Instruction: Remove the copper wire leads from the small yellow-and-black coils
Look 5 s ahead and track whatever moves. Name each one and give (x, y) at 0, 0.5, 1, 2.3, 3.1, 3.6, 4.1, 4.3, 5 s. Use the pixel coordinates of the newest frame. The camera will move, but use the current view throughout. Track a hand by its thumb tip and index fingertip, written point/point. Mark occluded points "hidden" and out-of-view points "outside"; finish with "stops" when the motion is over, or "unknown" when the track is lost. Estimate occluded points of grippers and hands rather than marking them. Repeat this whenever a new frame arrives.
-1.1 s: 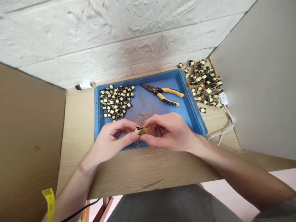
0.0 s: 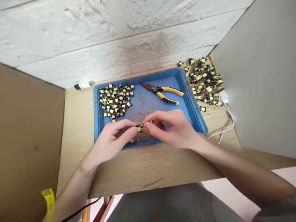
right hand: (145, 124)/(143, 129) (144, 126)/(143, 130) (143, 126)/(143, 132) (147, 122)/(148, 127) (144, 125)/(145, 127) (145, 125)/(144, 129) (141, 128)/(143, 129) (143, 127)/(144, 131) (146, 122)/(150, 130)

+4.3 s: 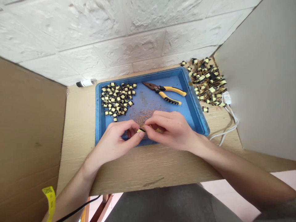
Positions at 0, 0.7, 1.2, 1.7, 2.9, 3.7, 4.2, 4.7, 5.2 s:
small yellow-and-black coil with copper leads: (141, 131) (141, 130) (142, 132) (139, 131) (136, 127) stops
left hand: (143, 131)/(140, 137) (142, 130)/(142, 135) (142, 132)/(144, 133) (139, 131)/(139, 136) (138, 127)/(137, 133) (137, 127)/(137, 134) (137, 128)/(136, 134) stops
right hand: (145, 126)/(145, 130) (148, 121)/(152, 129) (146, 121)/(151, 129) (153, 114)/(155, 122) (152, 123)/(147, 121) (150, 122)/(149, 124) (148, 121)/(149, 125) (148, 120)/(146, 123) (146, 121)/(144, 119)

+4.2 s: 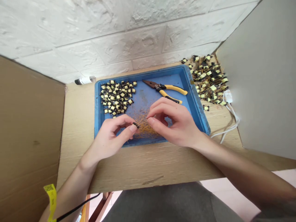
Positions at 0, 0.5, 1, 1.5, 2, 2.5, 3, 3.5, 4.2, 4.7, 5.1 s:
small yellow-and-black coil with copper leads: (135, 126) (135, 126) (137, 126) (137, 126) (138, 127) (138, 127) (139, 127) (141, 128) stops
left hand: (137, 126)/(136, 132) (136, 127)/(137, 132) (137, 128)/(138, 131) (138, 127)/(139, 129) (140, 127)/(139, 131) (139, 128)/(140, 130) (139, 127)/(140, 131) (142, 129)/(143, 132) stops
right hand: (148, 119)/(149, 123) (148, 118)/(145, 121) (146, 119)/(144, 117) (144, 121)/(148, 131) (147, 122)/(149, 128) (147, 124)/(152, 130) (142, 125)/(145, 130) (143, 126)/(147, 132) (146, 125)/(141, 122) (146, 124)/(145, 121) (144, 126)/(147, 132)

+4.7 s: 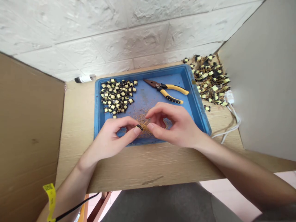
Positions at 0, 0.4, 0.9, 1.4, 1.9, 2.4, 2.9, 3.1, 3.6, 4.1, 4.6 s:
small yellow-and-black coil with copper leads: (139, 128) (140, 129) (141, 130) (141, 131) (147, 112) (160, 94) (156, 98) (153, 102) (141, 117) (141, 122) (141, 123)
left hand: (141, 127)/(141, 131) (141, 129)/(142, 132) (142, 130)/(142, 136) (142, 130)/(143, 136) (140, 123)/(142, 110) (136, 122)/(137, 135) (136, 120)/(136, 128) (136, 121)/(140, 114) (142, 123)/(144, 125) (142, 124)/(144, 124) (142, 126)/(143, 127)
right hand: (147, 124)/(146, 121) (145, 126)/(148, 132) (146, 125)/(145, 126) (144, 128)/(146, 134) (153, 110)/(153, 117) (164, 96)/(165, 101) (160, 99)/(161, 104) (158, 104)/(158, 108) (147, 117)/(146, 122) (145, 122)/(145, 128) (146, 124)/(146, 129)

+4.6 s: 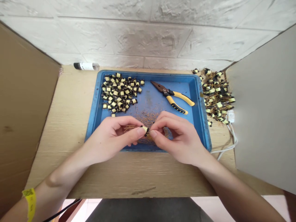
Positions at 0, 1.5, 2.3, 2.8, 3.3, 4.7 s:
left hand: (146, 132)/(146, 135) (144, 128)/(141, 133) (144, 128)/(139, 134) (144, 131)/(141, 134) (144, 132)/(144, 135) (146, 135)/(147, 138)

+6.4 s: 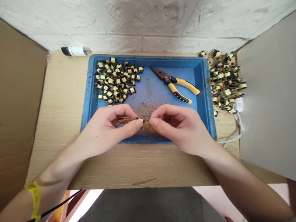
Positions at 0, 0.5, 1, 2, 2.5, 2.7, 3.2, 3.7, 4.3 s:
small yellow-and-black coil with copper leads: (141, 121) (141, 122) (141, 123) (143, 126) (144, 125) (143, 125) (144, 127) stops
left hand: (141, 122)/(137, 128) (141, 122)/(136, 128) (142, 122)/(136, 129) (146, 126)/(145, 130) (145, 127)/(145, 131) (145, 129)/(146, 130) (146, 129)/(145, 131) (145, 128)/(145, 132) (146, 130)/(144, 133)
right hand: (148, 121)/(151, 126) (148, 120)/(151, 127) (149, 123)/(150, 130) (150, 122)/(151, 129) (147, 126)/(146, 124) (146, 127)/(145, 128) (145, 129)/(146, 132) (145, 128)/(146, 131) (148, 126)/(149, 133)

